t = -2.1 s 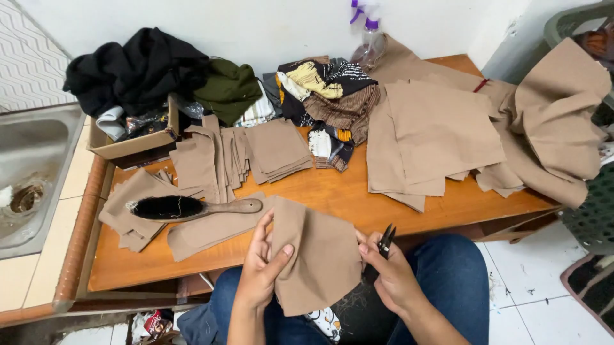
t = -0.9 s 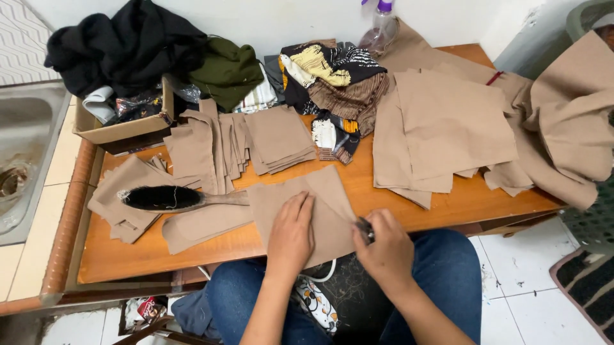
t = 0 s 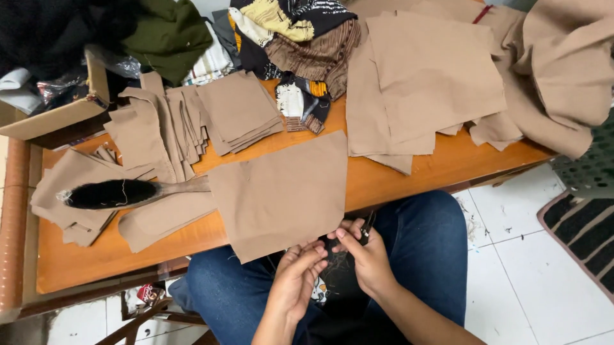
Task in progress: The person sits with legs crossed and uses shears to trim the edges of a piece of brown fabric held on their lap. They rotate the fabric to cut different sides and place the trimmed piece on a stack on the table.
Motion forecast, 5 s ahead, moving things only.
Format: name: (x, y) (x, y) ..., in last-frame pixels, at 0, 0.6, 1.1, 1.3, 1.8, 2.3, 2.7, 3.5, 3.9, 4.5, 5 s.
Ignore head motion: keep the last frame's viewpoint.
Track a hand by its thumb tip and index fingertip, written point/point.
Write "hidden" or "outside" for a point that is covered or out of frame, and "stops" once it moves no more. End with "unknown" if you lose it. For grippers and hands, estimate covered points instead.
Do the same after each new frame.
brown fabric piece: (280, 195) (297, 192) (303, 188) (304, 188) (303, 190) (304, 190) (304, 189) (306, 191) (306, 193) (305, 194) (297, 196)
black thread snips: (366, 233) (367, 248) (359, 250) (360, 247) (359, 248) (362, 246) (361, 246) (364, 248) (365, 248) (379, 237) (390, 231)
left hand: (321, 249)/(319, 241) (342, 221)/(343, 232) (352, 226)/(353, 234) (353, 227)/(354, 235) (353, 228)/(354, 234) (352, 227)/(351, 232) (355, 224)/(354, 227) (354, 225)/(353, 225) (355, 225)/(353, 223) (354, 227)/(351, 222) (342, 229)/(337, 224)
right hand: (338, 231)/(356, 241) (373, 233)/(358, 251) (366, 232)/(348, 253) (365, 230)/(348, 253) (364, 229)/(348, 250) (366, 227)/(351, 255) (365, 227)/(353, 249) (370, 228)/(356, 249) (371, 229)/(358, 250) (362, 232)/(358, 232) (375, 225)/(370, 232)

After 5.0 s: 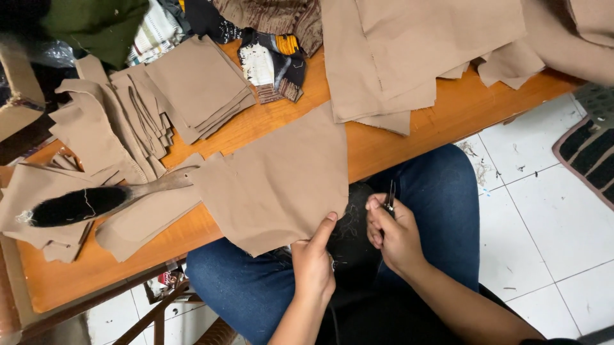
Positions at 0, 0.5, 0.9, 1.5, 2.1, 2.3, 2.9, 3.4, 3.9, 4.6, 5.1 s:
brown fabric piece: (278, 182) (278, 191) (284, 203) (267, 210) (279, 218) (276, 212) (259, 203) (235, 135) (242, 130) (249, 115) (252, 116)
black thread snips: (389, 206) (363, 221) (357, 234) (371, 212) (377, 215) (373, 215) (342, 162) (268, 45) (278, 40) (285, 34) (290, 27)
left hand: (333, 214)/(328, 206) (333, 228)/(336, 233) (255, 252)/(257, 242) (234, 257)/(214, 251) (345, 161)/(319, 134) (336, 164)/(316, 158) (298, 140)/(281, 144) (204, 60)/(188, 28) (231, 67)/(233, 60) (220, 36)/(240, 32) (218, 51)/(232, 51)
right hand: (372, 201)/(367, 209) (339, 223)/(350, 231) (337, 239)/(346, 248) (343, 215)/(364, 226) (346, 221)/(374, 231) (348, 220)/(373, 228) (319, 171)/(344, 175) (259, 94)/(276, 62) (266, 83)/(285, 53) (260, 69)/(287, 52) (263, 52)/(291, 43)

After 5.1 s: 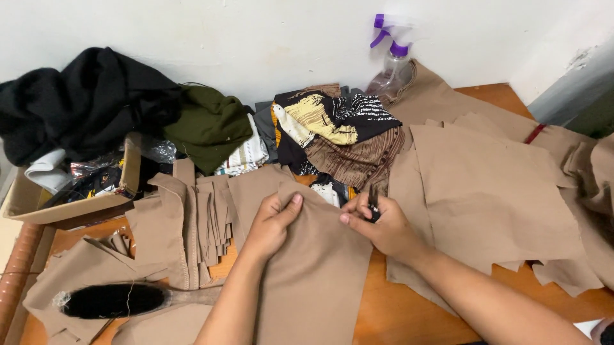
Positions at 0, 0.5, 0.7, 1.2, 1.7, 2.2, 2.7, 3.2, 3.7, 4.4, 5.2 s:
black thread snips: (373, 206) (375, 204) (375, 205) (374, 207) (362, 226) (352, 217) stops
left hand: (299, 199)/(311, 200) (308, 196)/(310, 177) (305, 189)/(318, 189) (311, 202)/(310, 204) (321, 217)/(302, 198) (332, 224)/(308, 199) (334, 225)/(308, 198) (338, 225)/(309, 198) (339, 228)/(312, 199) (334, 221)/(310, 202) (332, 219)/(308, 201)
right hand: (343, 217)/(371, 219) (343, 221)/(370, 218) (343, 220)/(371, 219) (344, 222)/(369, 223) (362, 205)/(362, 233) (351, 215)/(348, 241) (353, 214)/(348, 244) (354, 212)/(348, 244) (348, 209)/(344, 245) (350, 212)/(350, 240) (351, 207)/(344, 242)

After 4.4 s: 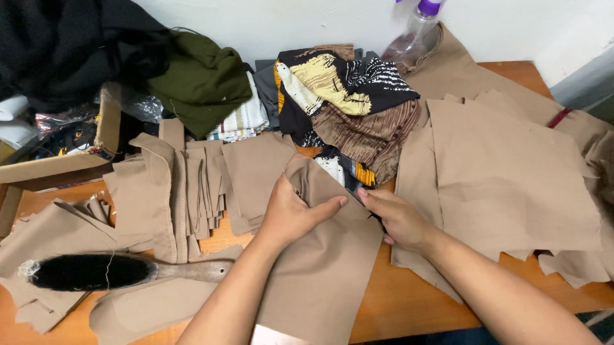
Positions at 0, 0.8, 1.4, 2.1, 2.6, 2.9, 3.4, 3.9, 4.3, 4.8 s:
right hand: (360, 190)/(357, 221) (362, 185)/(352, 223) (365, 188)/(362, 222) (360, 184)/(350, 220) (362, 183)/(348, 220) (366, 185)/(355, 221) (360, 181)/(348, 218) (370, 188)/(356, 217) (361, 184)/(344, 215) (357, 182)/(337, 214)

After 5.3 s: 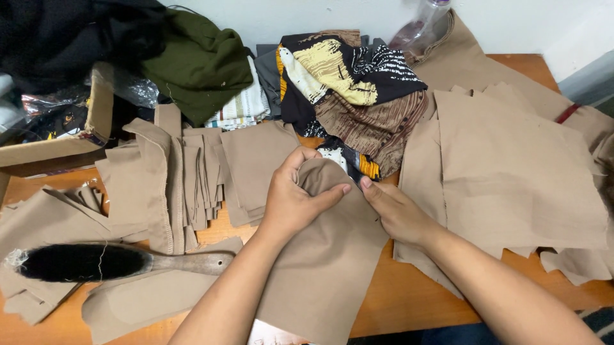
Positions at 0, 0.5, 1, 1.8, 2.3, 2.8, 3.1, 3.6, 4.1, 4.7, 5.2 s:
black thread snips: (361, 185) (367, 191) (365, 186) (363, 183) (362, 182) (366, 190) (364, 185) (364, 184) (362, 182) (371, 195) (368, 189)
left hand: (345, 188)/(325, 166) (346, 183)/(327, 163) (346, 184)/(328, 169) (344, 182)/(325, 164) (345, 180)/(327, 165) (350, 186)/(332, 165) (352, 186)/(334, 166) (353, 186)/(335, 166) (352, 185)/(333, 165) (345, 179)/(343, 181) (356, 178)/(353, 170)

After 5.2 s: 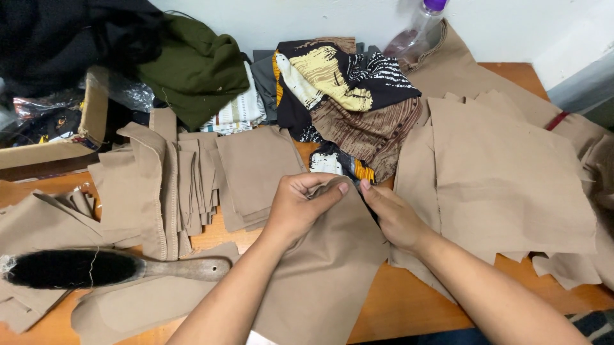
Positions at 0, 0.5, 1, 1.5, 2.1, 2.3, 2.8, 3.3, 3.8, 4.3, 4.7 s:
left hand: (351, 184)/(349, 176) (351, 186)/(350, 175) (349, 186)/(349, 176) (348, 185)/(347, 175) (347, 183)/(345, 173) (347, 183)/(346, 172) (347, 184)/(345, 172) (346, 186)/(346, 172) (346, 185)/(346, 170) (338, 180)/(341, 175) (347, 186)/(348, 175)
right hand: (365, 180)/(336, 203) (365, 180)/(338, 202) (361, 173)/(333, 202) (358, 173)/(332, 205) (367, 183)/(342, 201) (365, 179)/(336, 201) (362, 175)/(334, 204) (365, 180)/(337, 201) (362, 178)/(334, 205) (359, 174)/(331, 202) (362, 179)/(365, 211)

